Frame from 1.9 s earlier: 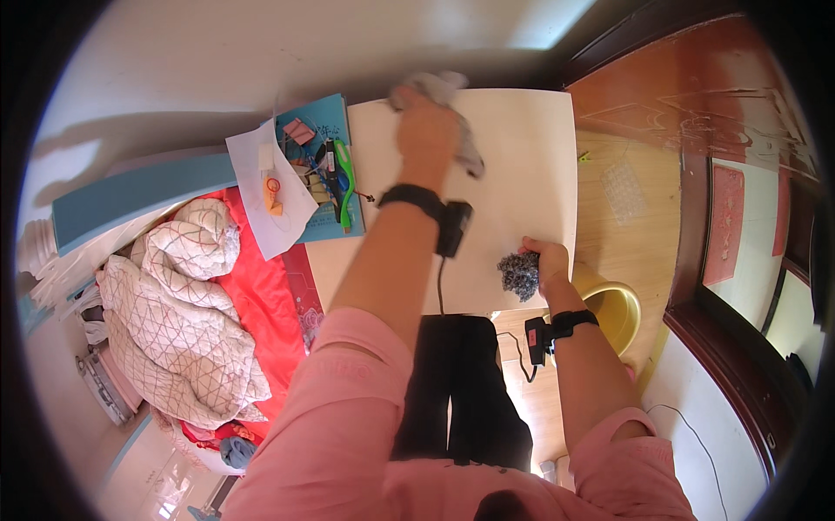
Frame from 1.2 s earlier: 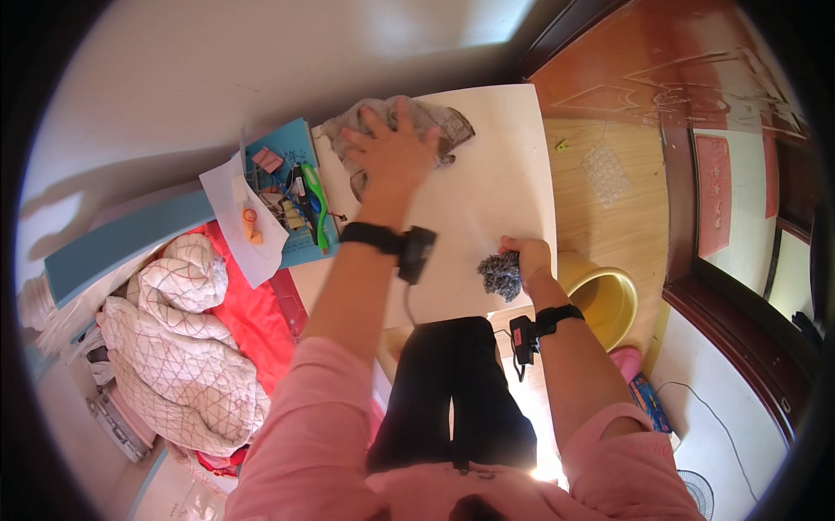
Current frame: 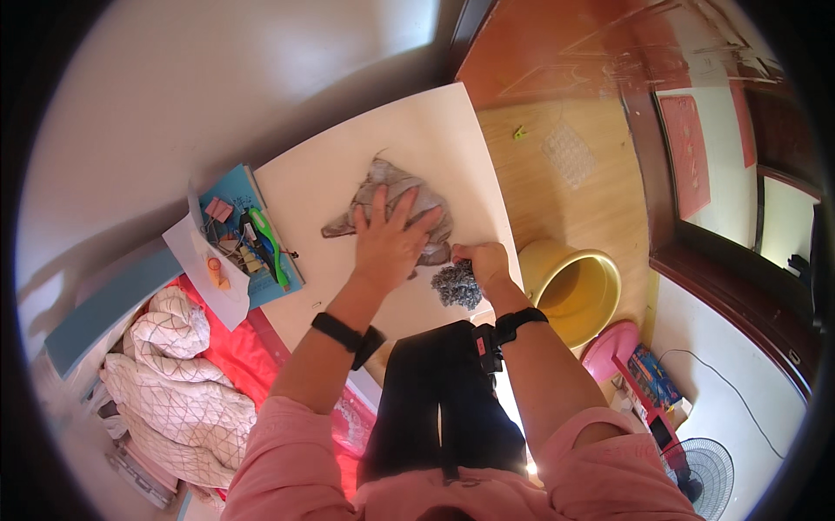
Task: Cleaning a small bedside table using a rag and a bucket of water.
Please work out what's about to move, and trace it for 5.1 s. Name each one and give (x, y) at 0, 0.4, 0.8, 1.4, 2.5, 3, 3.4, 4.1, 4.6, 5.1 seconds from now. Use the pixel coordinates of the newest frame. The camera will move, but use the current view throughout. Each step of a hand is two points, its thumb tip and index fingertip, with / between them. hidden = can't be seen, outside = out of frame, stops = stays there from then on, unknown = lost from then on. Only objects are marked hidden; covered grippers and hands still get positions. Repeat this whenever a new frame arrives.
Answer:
gray cleaning rag: (395, 212) (444, 135) (370, 244) (391, 254) (360, 220) (330, 338) (330, 334) (308, 329) (430, 297) (380, 297)
steel wool scrubber: (458, 285) (463, 280) (464, 283) (473, 274) (485, 261) (479, 267) (482, 268) (484, 263) (479, 263) (463, 272)
left hand: (426, 234)/(440, 208) (470, 153)/(470, 119) (406, 245)/(391, 215) (418, 262)/(417, 238) (386, 224)/(371, 203) (339, 334)/(338, 327) (330, 343)/(327, 335) (331, 330)/(320, 315) (447, 309)/(445, 290) (407, 306)/(393, 284)
right hand: (454, 248)/(457, 260) (459, 243)/(460, 255) (460, 244)/(462, 256) (465, 236)/(465, 246) (472, 229)/(474, 237) (470, 231)/(470, 241) (471, 232)/(474, 241) (472, 229)/(473, 236) (466, 229)/(467, 235) (460, 235)/(460, 247)

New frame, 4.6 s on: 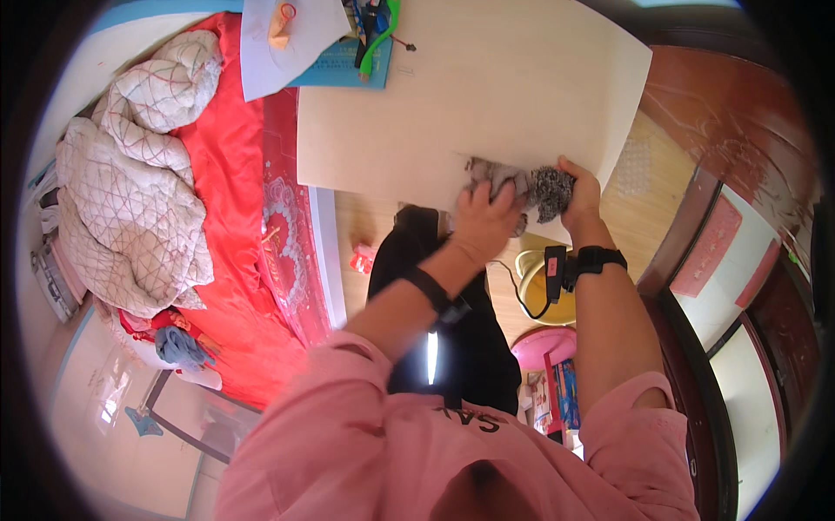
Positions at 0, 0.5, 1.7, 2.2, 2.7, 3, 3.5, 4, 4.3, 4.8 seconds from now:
gray cleaning rag: (496, 190) (451, 158) (592, 121) (619, 63) (451, 149) (542, 180) (368, 154) (569, 204) (453, 154) (322, 183)
steel wool scrubber: (552, 191) (536, 189) (547, 304) (534, 328) (537, 335) (540, 333) (551, 322) (545, 323) (544, 332) (540, 349)
left hand: (504, 212)/(516, 192) (469, 184)/(473, 154) (595, 155)/(597, 152) (622, 94)/(628, 83) (454, 169)/(470, 149) (548, 206)/(569, 194) (376, 171)/(379, 151) (562, 238)/(579, 229) (456, 185)/(471, 167) (303, 170)/(293, 174)
right hand: (561, 155)/(558, 161) (556, 156)/(548, 166) (569, 284)/(566, 282) (550, 310)/(554, 302) (551, 320)/(557, 308) (554, 318)/(561, 307) (567, 311)/(573, 299) (561, 311)/(568, 300) (562, 320)/(569, 309) (557, 338)/(565, 328)

